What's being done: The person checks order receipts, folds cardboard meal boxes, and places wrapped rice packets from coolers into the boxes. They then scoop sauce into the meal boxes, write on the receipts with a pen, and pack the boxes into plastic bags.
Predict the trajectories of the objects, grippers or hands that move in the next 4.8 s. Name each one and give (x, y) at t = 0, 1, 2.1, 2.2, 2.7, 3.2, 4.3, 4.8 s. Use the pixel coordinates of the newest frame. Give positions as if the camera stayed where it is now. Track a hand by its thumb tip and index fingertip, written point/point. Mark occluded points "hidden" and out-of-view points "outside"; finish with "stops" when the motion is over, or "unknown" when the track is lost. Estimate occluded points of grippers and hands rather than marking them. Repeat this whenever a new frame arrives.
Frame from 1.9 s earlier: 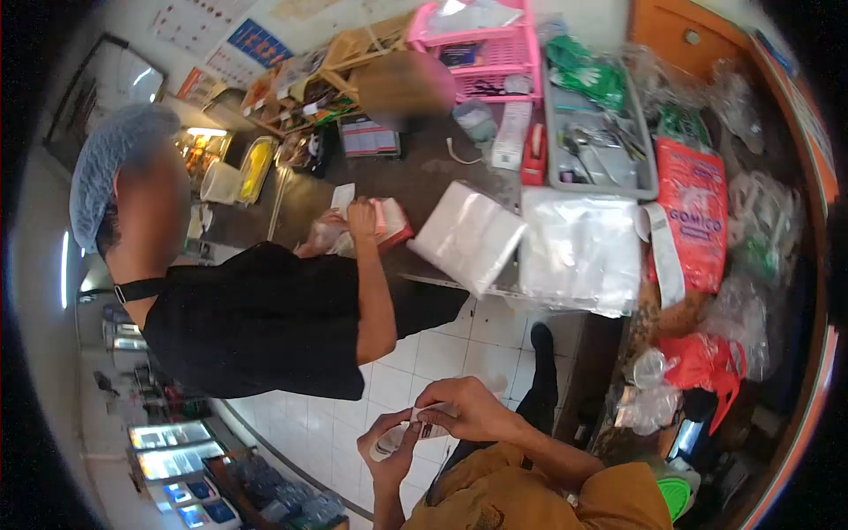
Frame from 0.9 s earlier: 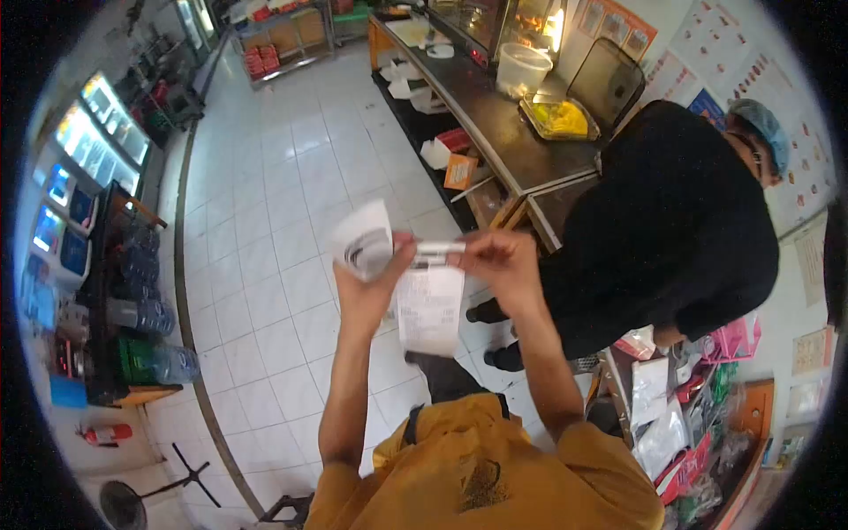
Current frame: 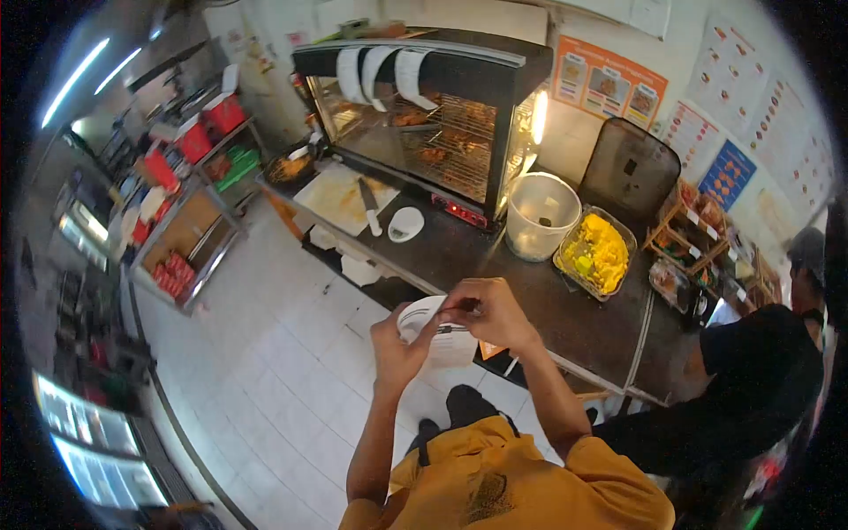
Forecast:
white order receipt: (419, 318) (436, 123) (456, 93) (458, 90) (468, 83) (450, 80) stops
white order receipt: (453, 344) (416, 160) (429, 142) (432, 138) (438, 136) (483, 101) (461, 81) (460, 83)
left hand: (431, 318)/(427, 307) (417, 80)/(440, 91) (433, 58)/(436, 50) (433, 56)/(434, 47) (453, 63)/(453, 50) (441, 57)/(438, 48) (437, 63)/(434, 46) (213, 130)/(197, 119)
right hand: (446, 318)/(447, 309) (414, 128)/(419, 124) (431, 111)/(436, 112) (434, 109)/(441, 110) (442, 104)/(445, 104) (483, 56)/(490, 55) (459, 54)/(466, 49) (456, 54)/(474, 49)

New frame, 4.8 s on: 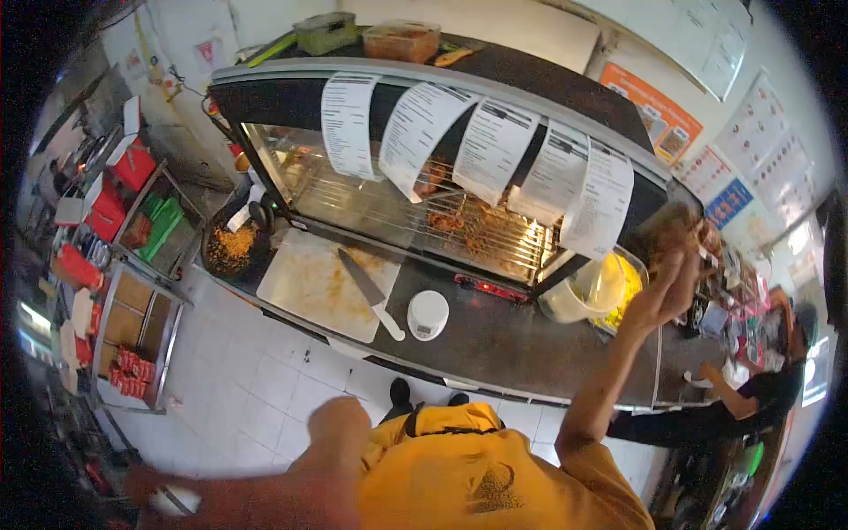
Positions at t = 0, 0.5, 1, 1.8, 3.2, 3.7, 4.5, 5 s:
sliding glass door of the food warmer: (342, 188) (342, 188) (342, 188) (342, 188) (342, 188) (337, 184) (453, 226) (452, 226)

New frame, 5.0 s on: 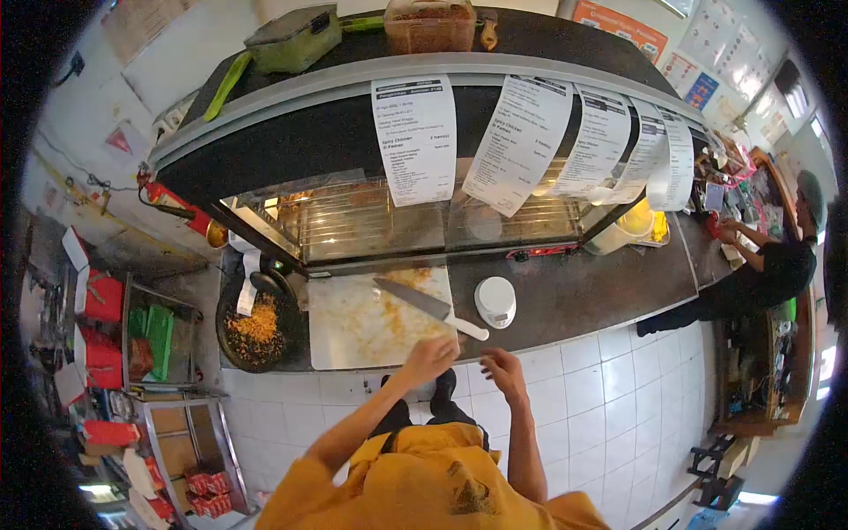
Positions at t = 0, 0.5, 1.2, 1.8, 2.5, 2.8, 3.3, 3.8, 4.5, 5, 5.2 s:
left hand: (455, 352)/(459, 342) (332, 418)/(335, 416) (409, 230)/(366, 186) (426, 222)/(391, 190) (429, 238)/(398, 207) (422, 236)/(383, 209) (521, 234)/(504, 181) (521, 242)/(500, 189) (518, 256)/(494, 204) (514, 260)/(490, 207) (521, 260)/(493, 207)
right hand: (484, 360)/(482, 354) (348, 355)/(347, 344) (486, 354)/(483, 350) (481, 337)/(478, 332) (474, 343)/(470, 339) (479, 344)/(476, 340) (486, 344)/(481, 339) (485, 348)/(482, 344) stops

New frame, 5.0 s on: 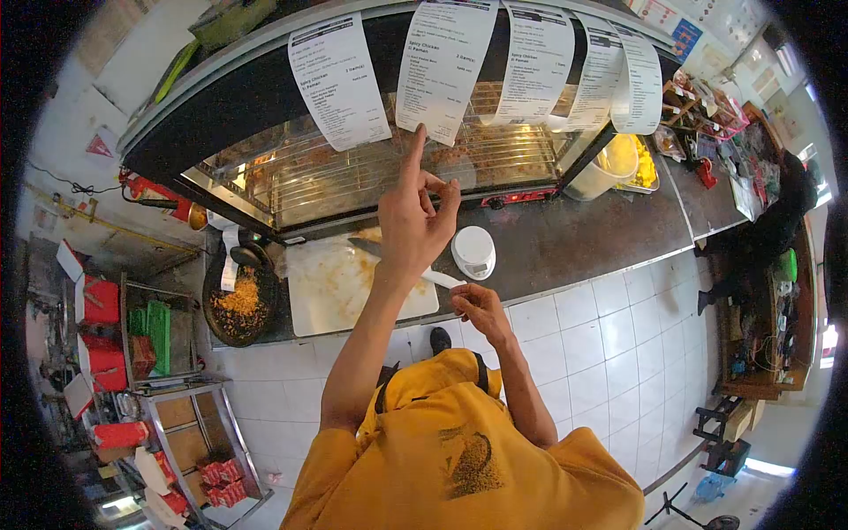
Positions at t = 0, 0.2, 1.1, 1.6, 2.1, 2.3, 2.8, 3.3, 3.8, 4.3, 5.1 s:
left hand: (454, 186)/(419, 131) (462, 185)/(423, 131) (476, 186)/(437, 129) (478, 193)/(437, 136) (513, 304)/(488, 220) (456, 484)/(499, 407) (387, 502)/(428, 478) (348, 501)/(381, 496) (468, 504)/(480, 511) outside/(487, 528) outside/(456, 522)
right hand: (456, 299)/(452, 295) (457, 298)/(453, 294) (466, 291)/(463, 285) (467, 294)/(463, 288) (465, 303)/(463, 299) (457, 310)/(454, 305) (453, 311)/(450, 307) (452, 312)/(450, 307) (449, 315)/(446, 309) (451, 317)/(449, 313) (445, 320)/(442, 315)

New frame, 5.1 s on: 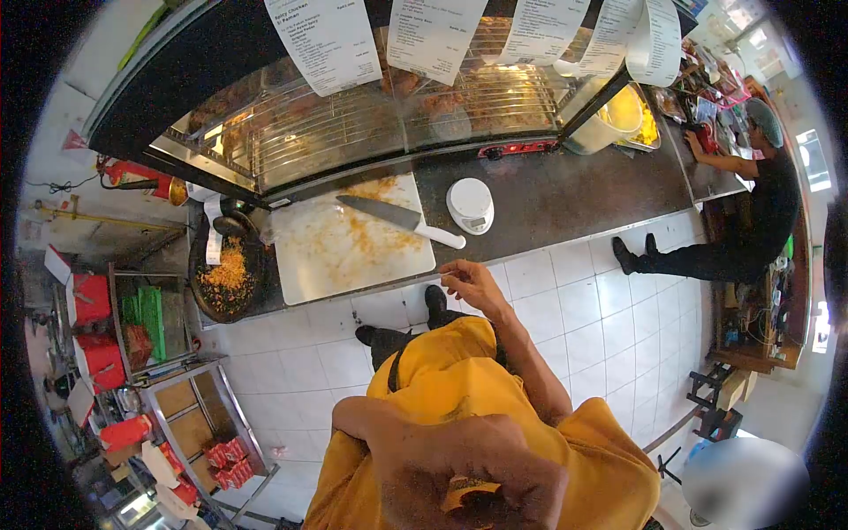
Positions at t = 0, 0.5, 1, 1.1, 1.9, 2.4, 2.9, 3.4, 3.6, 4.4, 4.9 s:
left hand: outside outside/(475, 527) outside outside outside outside outside outside outside (183, 510)/(182, 515) (184, 513)/(173, 513)
right hand: (445, 279)/(442, 274) (444, 281)/(441, 275) (442, 284)/(440, 278) (440, 286)/(438, 280) (421, 289)/(419, 283) (338, 324)/(338, 320) (272, 386)/(275, 385) (187, 464)/(188, 463) (181, 509)/(179, 507) stops

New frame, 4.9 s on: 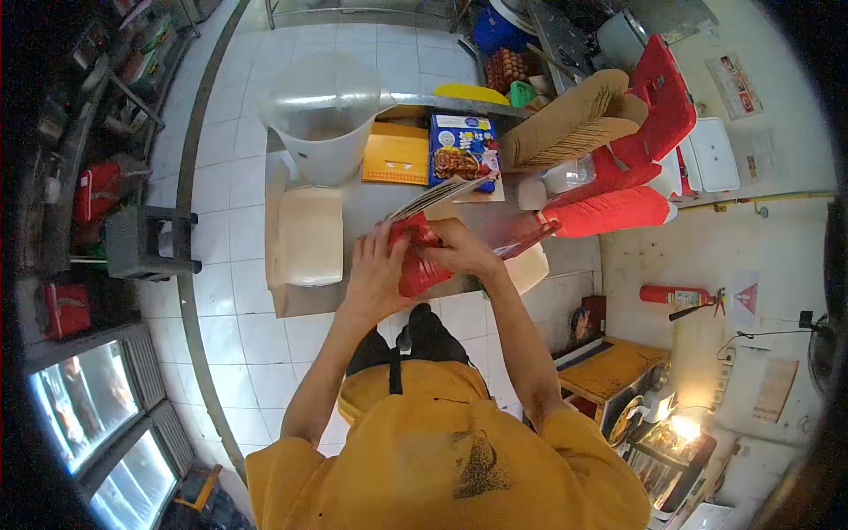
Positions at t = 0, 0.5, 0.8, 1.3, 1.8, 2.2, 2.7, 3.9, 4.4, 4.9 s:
stack of red cardboard meal boxes: (421, 252) (419, 244) (424, 237) (419, 237) (526, 337) (546, 475) (546, 528) outside outside outside
left hand: (415, 295)/(405, 231) (417, 289)/(409, 232) (419, 280)/(421, 221) (417, 278)/(419, 225) (505, 310)/(487, 260) (553, 483)/(579, 458) outside outside outside outside
right hand: (418, 255)/(412, 239) (430, 243)/(423, 229) (434, 236)/(428, 223) (447, 235)/(438, 217) (612, 400)/(596, 395) (571, 501)/(568, 499) outside outside outside outside

